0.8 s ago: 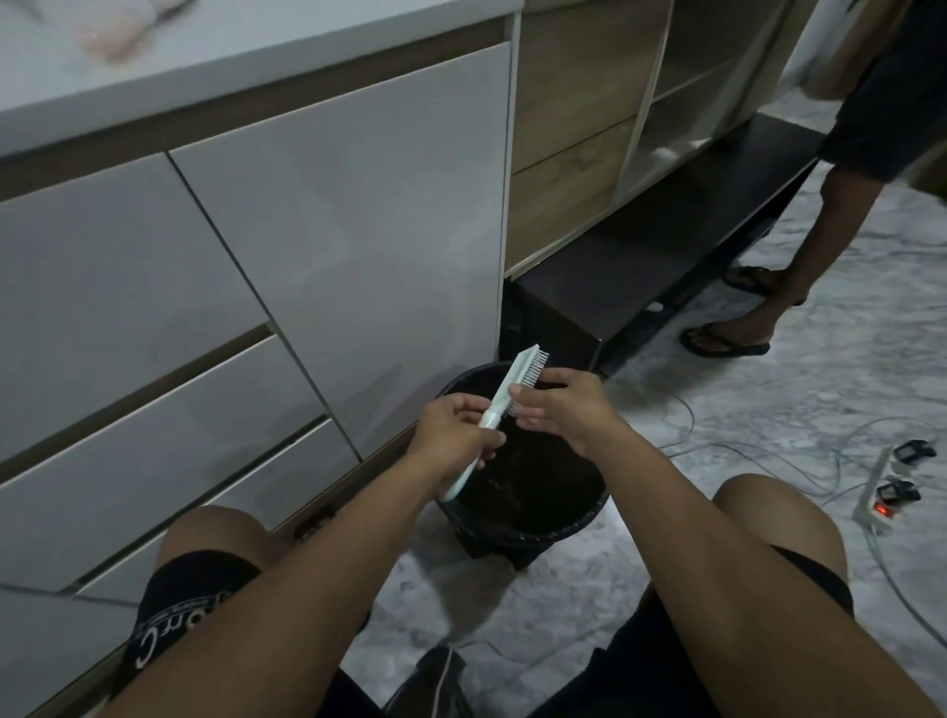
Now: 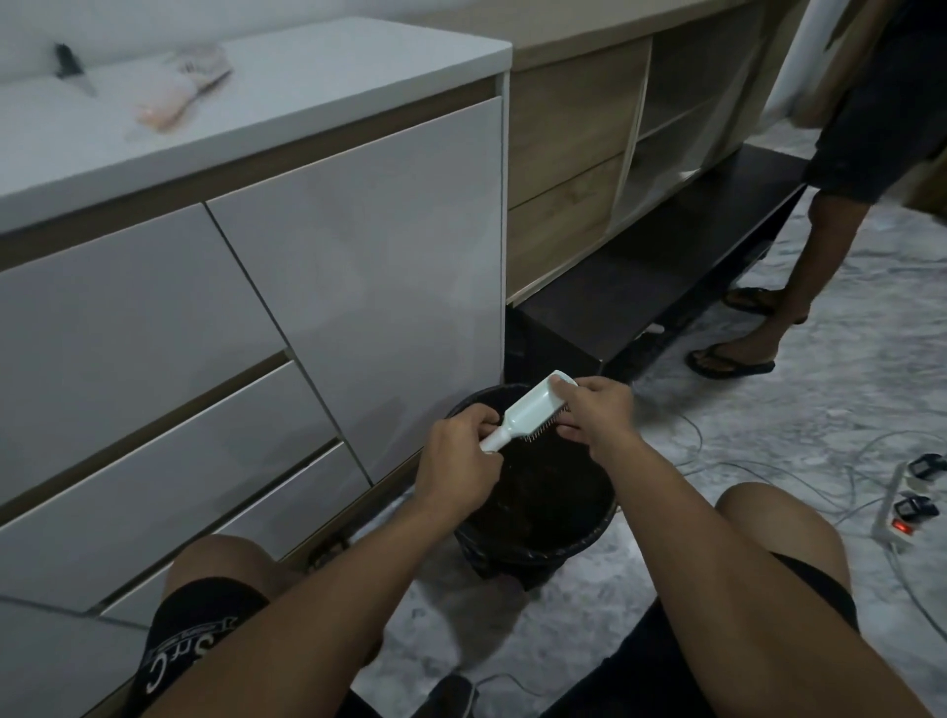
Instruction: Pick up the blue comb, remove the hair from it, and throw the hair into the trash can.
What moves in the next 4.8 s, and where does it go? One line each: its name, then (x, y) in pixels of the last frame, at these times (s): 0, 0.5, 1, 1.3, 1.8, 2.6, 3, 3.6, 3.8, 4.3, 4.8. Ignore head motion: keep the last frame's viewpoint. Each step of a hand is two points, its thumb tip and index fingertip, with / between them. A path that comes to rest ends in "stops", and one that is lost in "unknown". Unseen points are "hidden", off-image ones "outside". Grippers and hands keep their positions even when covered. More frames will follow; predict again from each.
light blue comb: (509, 429) (503, 415) (495, 430) (493, 426) (493, 433) (489, 421) (489, 427) (492, 426) (491, 425) (501, 431) (492, 430)
left hand: (493, 455)/(498, 420) (495, 440)/(488, 427) (494, 442)/(497, 438) (489, 430)/(501, 432) (498, 458)/(494, 440) (490, 438)/(489, 430) (491, 441)/(496, 427) (489, 432)/(495, 435) stops
right hand: (553, 380)/(565, 384) (512, 385)/(531, 374) (537, 361)/(534, 376) (507, 395)/(528, 362) (564, 363)/(557, 372) (528, 372)/(535, 358) (503, 399)/(515, 361) (507, 396)/(534, 366) (499, 406)/(523, 369) (557, 356)/(540, 376) (528, 368)/(531, 371)

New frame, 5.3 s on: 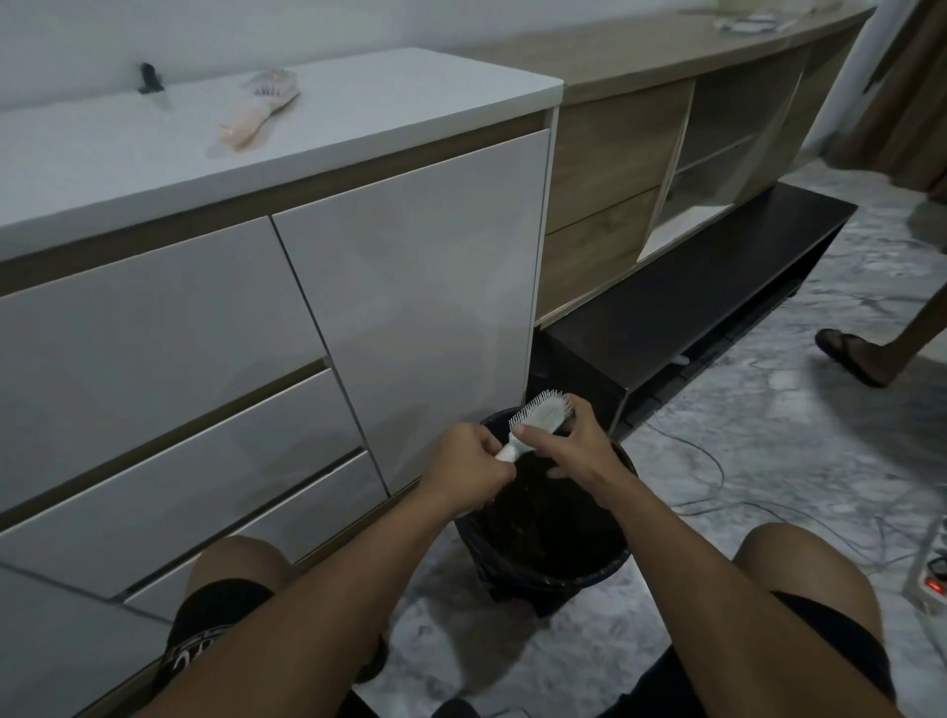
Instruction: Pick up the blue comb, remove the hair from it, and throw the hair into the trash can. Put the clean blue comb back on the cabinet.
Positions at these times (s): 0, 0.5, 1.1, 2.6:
light blue comb: (512, 449) (514, 443) (493, 431) (134, 67)
left hand: (508, 471)/(507, 465) (506, 459)/(505, 464) (493, 454)/(484, 447) (132, 93)/(124, 106)
right hand: (514, 429)/(551, 396) (514, 427)/(560, 391) (565, 426)/(569, 405) (131, 29)/outside

